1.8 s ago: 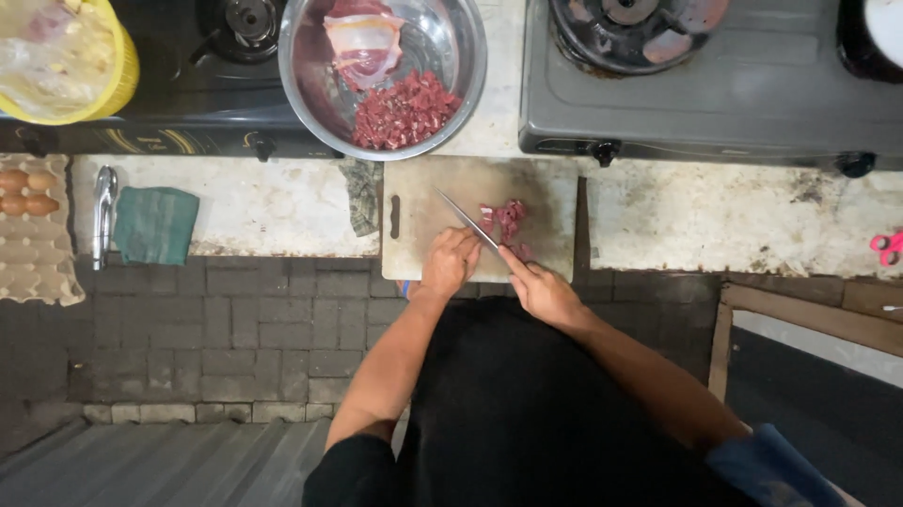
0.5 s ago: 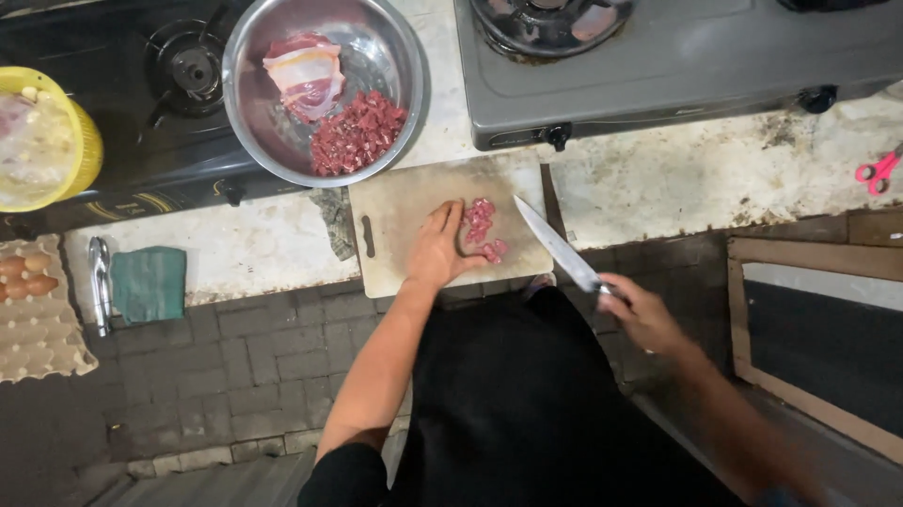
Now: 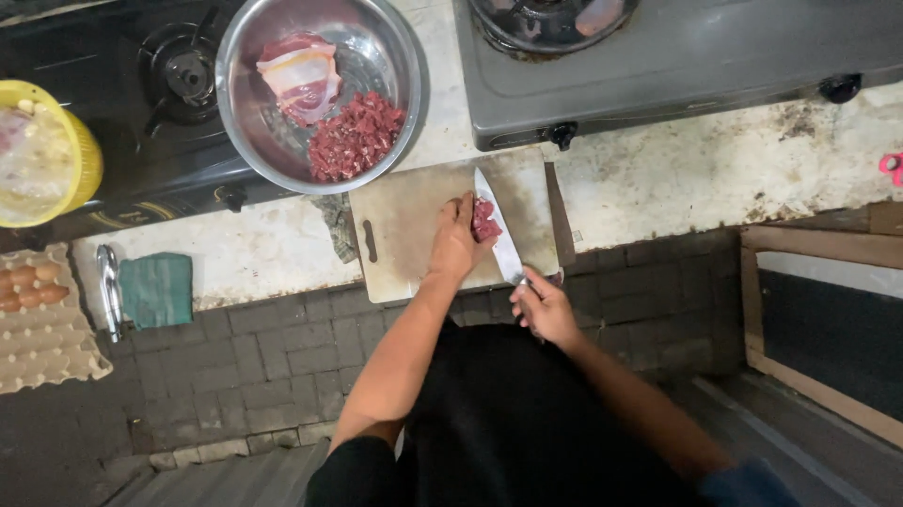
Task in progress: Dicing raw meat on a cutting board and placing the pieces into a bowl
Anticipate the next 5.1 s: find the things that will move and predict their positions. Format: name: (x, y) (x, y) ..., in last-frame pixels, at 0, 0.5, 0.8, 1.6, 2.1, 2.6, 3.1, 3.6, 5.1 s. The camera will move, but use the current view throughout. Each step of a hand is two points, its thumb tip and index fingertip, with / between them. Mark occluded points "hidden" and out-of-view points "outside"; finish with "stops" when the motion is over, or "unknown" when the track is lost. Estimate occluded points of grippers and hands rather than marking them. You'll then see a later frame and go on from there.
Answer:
kitchen knife with black handle: (505, 251) (476, 246) (414, 204) (491, 269) (485, 271) (482, 266) (497, 244) (535, 232) (503, 257)
handful of diced meat: (485, 221) (461, 227) (382, 179) hidden hidden hidden hidden hidden hidden
large chunk of raw meat: (299, 77) (299, 77) (299, 77) (299, 77) (312, 71) (315, 69) (294, 75) (446, 225) (449, 234)
left hand: (494, 243)/(468, 195) (473, 242)/(454, 206) (404, 193)/(373, 156) (373, 136)/(389, 124) (322, 89)/(264, 38) (325, 64)/(293, 63) (288, 103)/(246, 37) (464, 252)/(443, 218) (479, 259)/(477, 240)
right hand: (521, 289)/(522, 270) (489, 295)/(495, 273) (435, 256)/(437, 229) (490, 328)/(506, 305) (485, 330)/(503, 308) (484, 323)/(499, 300) (511, 303)/(519, 279) (556, 280)/(559, 253) (538, 312)/(524, 284)

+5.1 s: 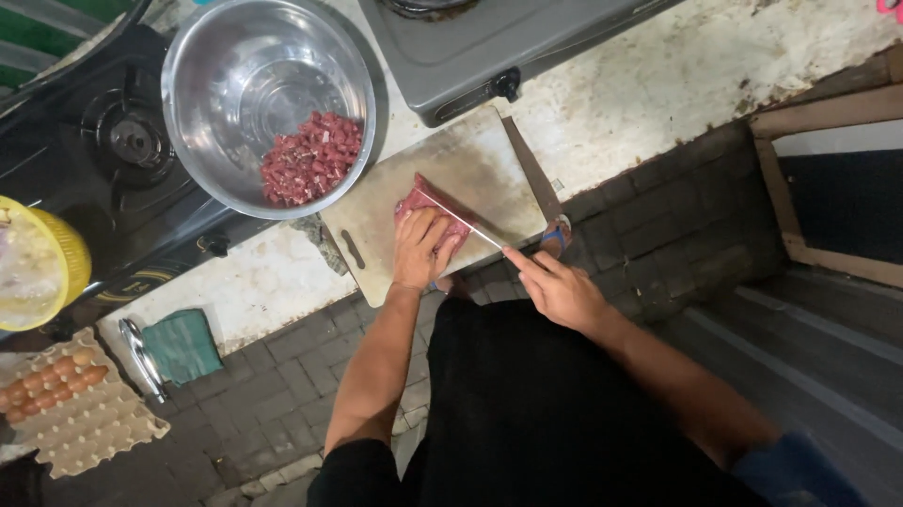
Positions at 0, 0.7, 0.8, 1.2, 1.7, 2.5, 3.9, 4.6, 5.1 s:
kitchen knife with black handle: (473, 230) (466, 224) (469, 225) (448, 205) (440, 202) (431, 193) (473, 227) (554, 242) (566, 228)
large chunk of raw meat: (427, 217) (427, 217) (427, 217) (427, 217) (427, 217) (427, 217) (427, 222) (432, 227) (418, 235)
left hand: (459, 236)/(451, 218) (461, 235)/(452, 219) (461, 234)/(453, 218) (463, 231)/(453, 216) (461, 230)/(453, 216) (460, 228)/(455, 214) (444, 239)/(439, 239) (429, 242)/(433, 212) (417, 247)/(410, 225)
right hand: (524, 276)/(501, 252) (517, 270)/(493, 246) (520, 273)/(499, 249) (496, 254)/(474, 229) (497, 248)/(469, 224) (489, 235)/(458, 208) (530, 276)/(506, 252) (597, 300)/(588, 263) (594, 285)/(595, 246)

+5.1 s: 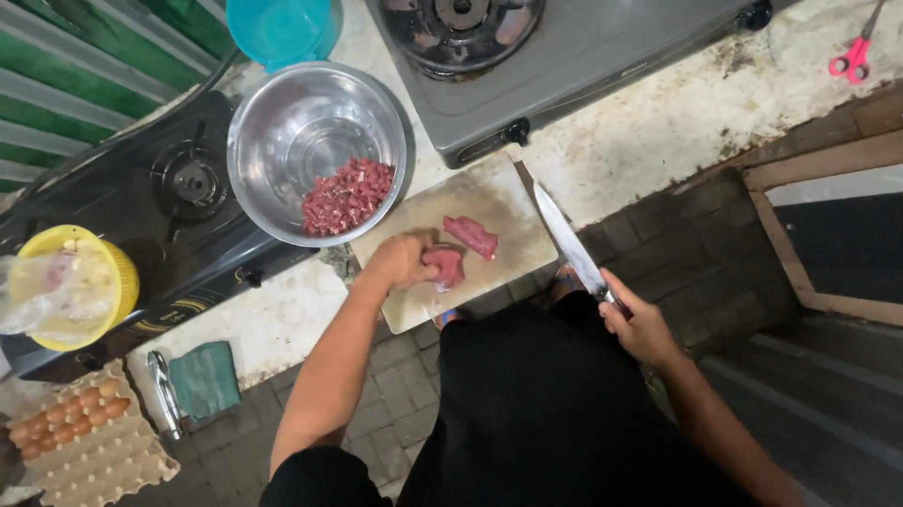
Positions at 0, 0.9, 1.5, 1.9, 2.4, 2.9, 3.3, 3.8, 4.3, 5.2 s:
kitchen knife with black handle: (577, 255) (558, 248) (532, 238) (559, 244) (545, 242) (540, 242) (538, 241) (533, 246) (534, 243) (519, 249)
large chunk of raw meat: (442, 265) (313, 139) stops
slice of raw meat: (471, 235) (471, 235) (471, 235) (471, 235) (476, 239) (472, 243) (438, 231) (486, 251) (490, 254) (475, 248)
left hand: (442, 272)/(435, 254) (285, 134)/(276, 149) (399, 207)/(381, 189) (420, 188)/(412, 177) (463, 230)/(466, 211) (467, 252)/(464, 248) (460, 231)/(451, 228) (486, 260)/(483, 244) (481, 240)/(469, 216) (475, 229)/(466, 226)
right hand: (606, 306)/(605, 270) (582, 311)/(583, 274) (567, 289)/(563, 254) (588, 296)/(586, 260) (574, 290)/(573, 254) (577, 290)/(572, 258) (576, 287)/(570, 255) (569, 291)/(562, 259) (566, 293)/(561, 260) (554, 296)/(547, 260)

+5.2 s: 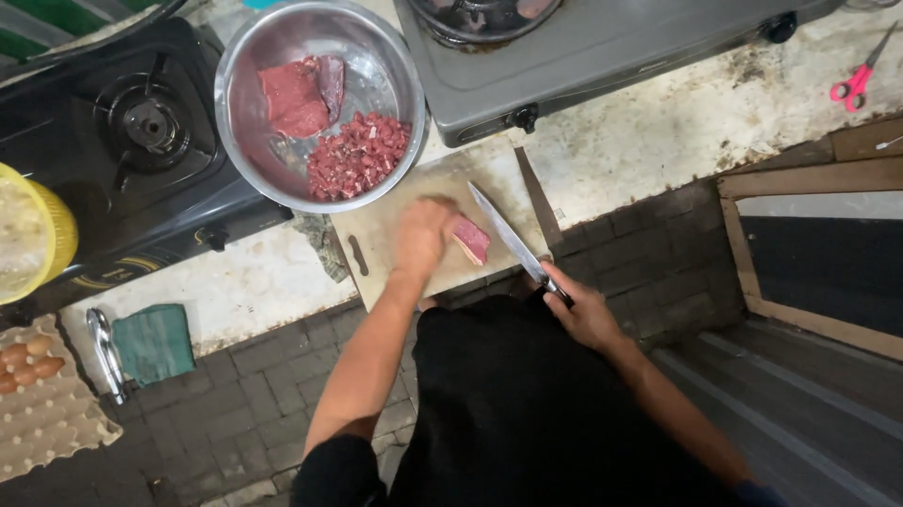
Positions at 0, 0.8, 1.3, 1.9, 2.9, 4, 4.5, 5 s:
kitchen knife with black handle: (515, 244) (495, 243) (488, 237) (498, 243) (490, 243) (495, 236) (487, 249) (482, 245)
left hand: (469, 216)/(460, 211) (476, 244)/(474, 236) (475, 243)/(473, 233) (477, 240)/(471, 231) (475, 242)/(468, 234) stops
right hand: (545, 295)/(542, 258) (535, 292)/(519, 265) (525, 282)/(515, 261) (540, 287)/(524, 262) (532, 292)/(517, 267) (533, 285)/(520, 256) (532, 295)/(514, 270) (522, 292)/(524, 279)

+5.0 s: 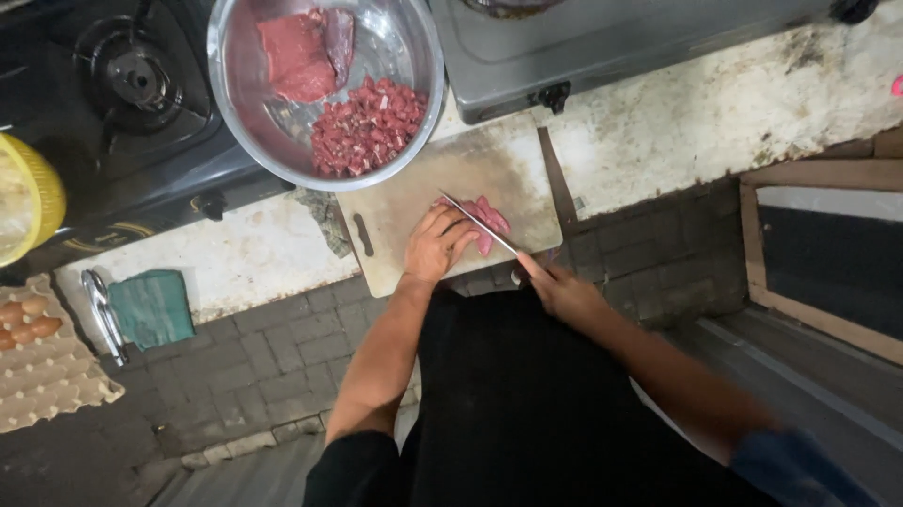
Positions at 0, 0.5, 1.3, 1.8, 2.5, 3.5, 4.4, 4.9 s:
kitchen knife with black handle: (491, 232) (484, 226) (489, 238) (485, 234) (476, 225) (468, 219) (472, 208) (476, 214)
right hand: (530, 285)/(533, 272) (525, 277)/(512, 251) (532, 289)/(517, 258) (532, 283)/(514, 258) (521, 272)/(499, 249) (520, 270)/(493, 247) (519, 261)/(498, 230) (523, 271)/(505, 241)

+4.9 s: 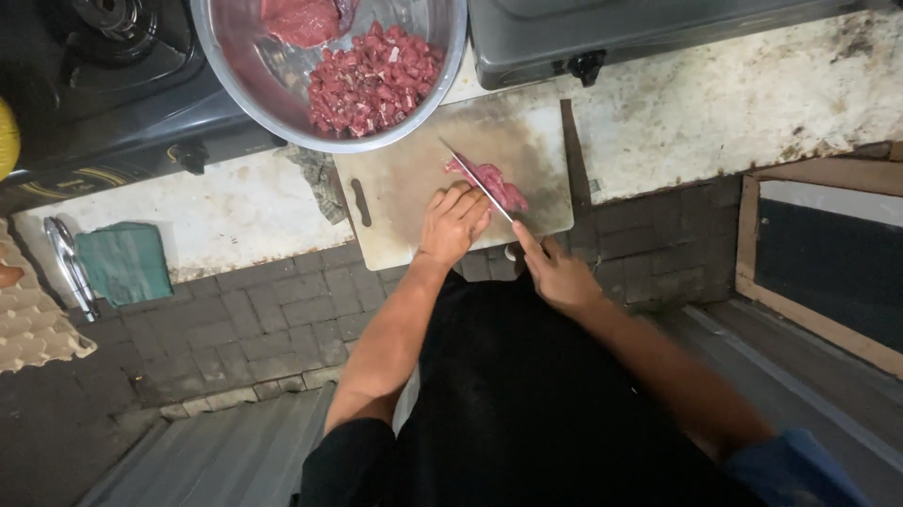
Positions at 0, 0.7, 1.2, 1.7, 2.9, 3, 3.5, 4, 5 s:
kitchen knife with black handle: (487, 193) (480, 177) (493, 192) (485, 180) (515, 210) (522, 213) (505, 210) (553, 203) (565, 207)
left hand: (490, 206)/(490, 200) (487, 197)/(490, 191) (479, 195)/(483, 188) (478, 194)/(483, 188) (471, 194)/(475, 190) (471, 198)/(475, 195) (475, 202)/(481, 196) (476, 196)/(478, 195) (483, 183)/(488, 171)
right hand: (531, 258)/(515, 224) (529, 237)/(508, 203) (537, 252)/(523, 218) (529, 243)/(512, 209) (544, 272)/(540, 229) (549, 273)/(548, 230) (536, 268)/(531, 228) (575, 269)/(580, 225) (577, 277)/(591, 235)

